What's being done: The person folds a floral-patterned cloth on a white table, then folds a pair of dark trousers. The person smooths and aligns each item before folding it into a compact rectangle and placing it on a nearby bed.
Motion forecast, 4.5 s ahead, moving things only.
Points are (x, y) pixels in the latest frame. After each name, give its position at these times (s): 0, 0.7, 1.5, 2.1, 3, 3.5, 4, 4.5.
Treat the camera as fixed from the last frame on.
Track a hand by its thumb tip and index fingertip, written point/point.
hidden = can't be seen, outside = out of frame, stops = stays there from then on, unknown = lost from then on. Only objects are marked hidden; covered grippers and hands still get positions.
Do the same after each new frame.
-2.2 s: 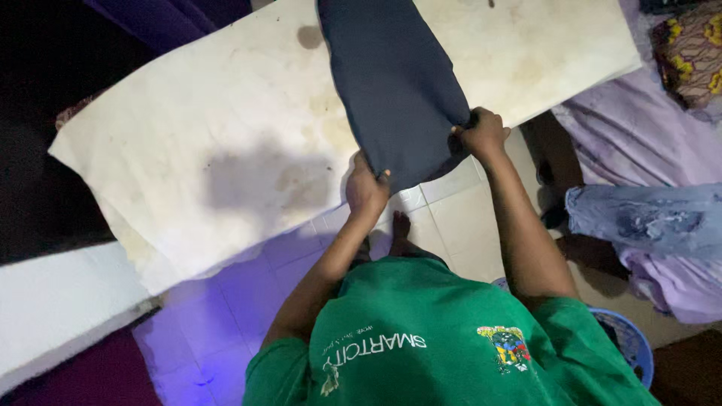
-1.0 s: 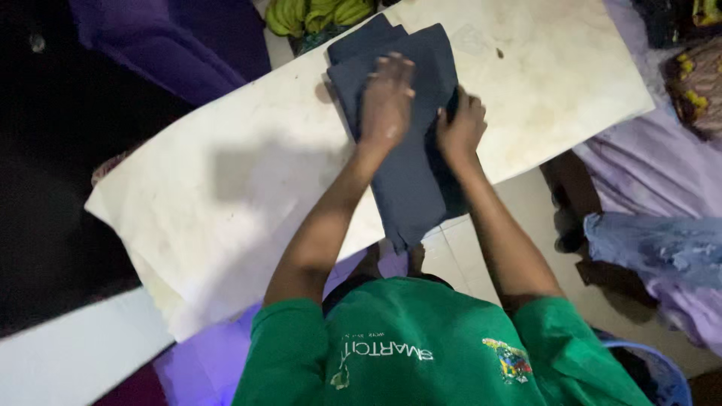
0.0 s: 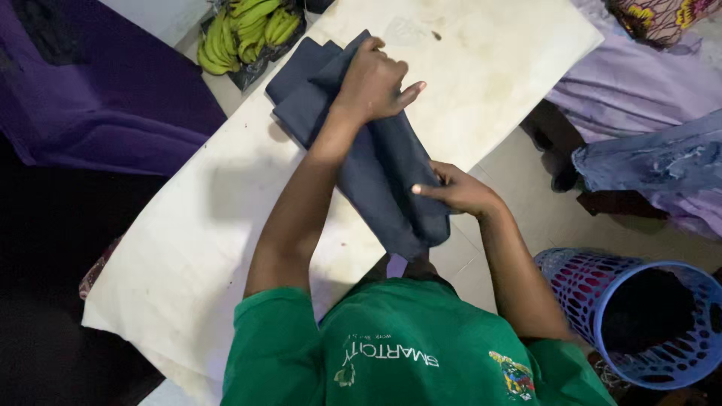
dark navy trousers: (370, 147) (363, 138) (366, 132) (377, 146) (380, 150) (373, 129) (377, 131) (370, 115)
left hand: (416, 86)/(392, 86) (393, 174)/(383, 175) (432, 131)/(417, 137) (395, 102)/(374, 101) (379, 117)/(367, 101) (394, 94)/(401, 73) (401, 85)/(389, 66) (371, 143)/(345, 144)
right hand: (411, 189)/(410, 178) (423, 179)/(438, 165) (446, 159)/(451, 145) (461, 195)/(468, 195) (465, 179)/(471, 173) (461, 149)/(475, 128) (463, 151)/(471, 147) (431, 108)/(446, 89)

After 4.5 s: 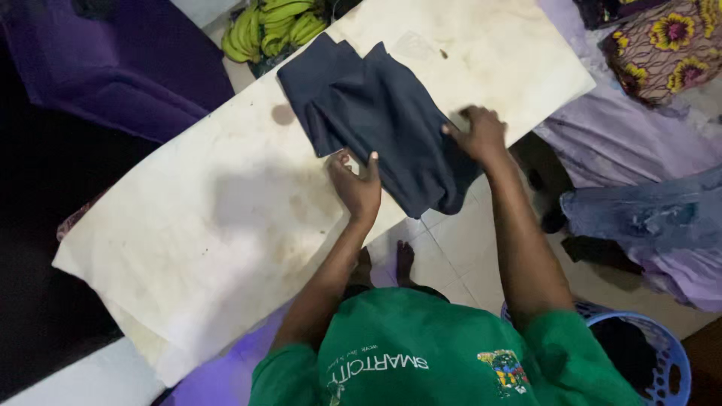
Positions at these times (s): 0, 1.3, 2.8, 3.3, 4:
dark navy trousers: (381, 124) (382, 136) (372, 153) (374, 154) (377, 136)
left hand: (377, 150)/(352, 147) (358, 157)/(343, 155) (368, 200)/(325, 179) (372, 200)/(324, 179) (385, 223)/(393, 191)
right hand: (442, 128)/(460, 113) (417, 130)/(433, 121) (410, 185)/(426, 181) (425, 189)/(415, 184) (433, 178)/(423, 178)

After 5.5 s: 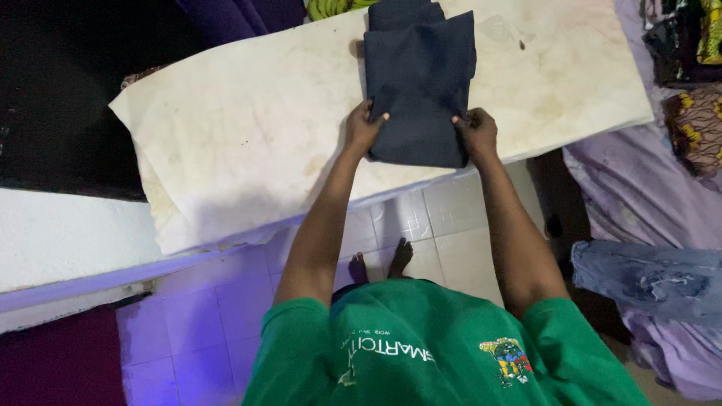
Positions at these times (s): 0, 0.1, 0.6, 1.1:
left hand: (388, 116)/(376, 102) (388, 114)/(372, 101) (391, 144)/(371, 112) (413, 156)/(412, 119)
right hand: (453, 116)/(461, 119) (452, 118)/(465, 122) (454, 104)/(467, 108) (422, 140)/(433, 108)

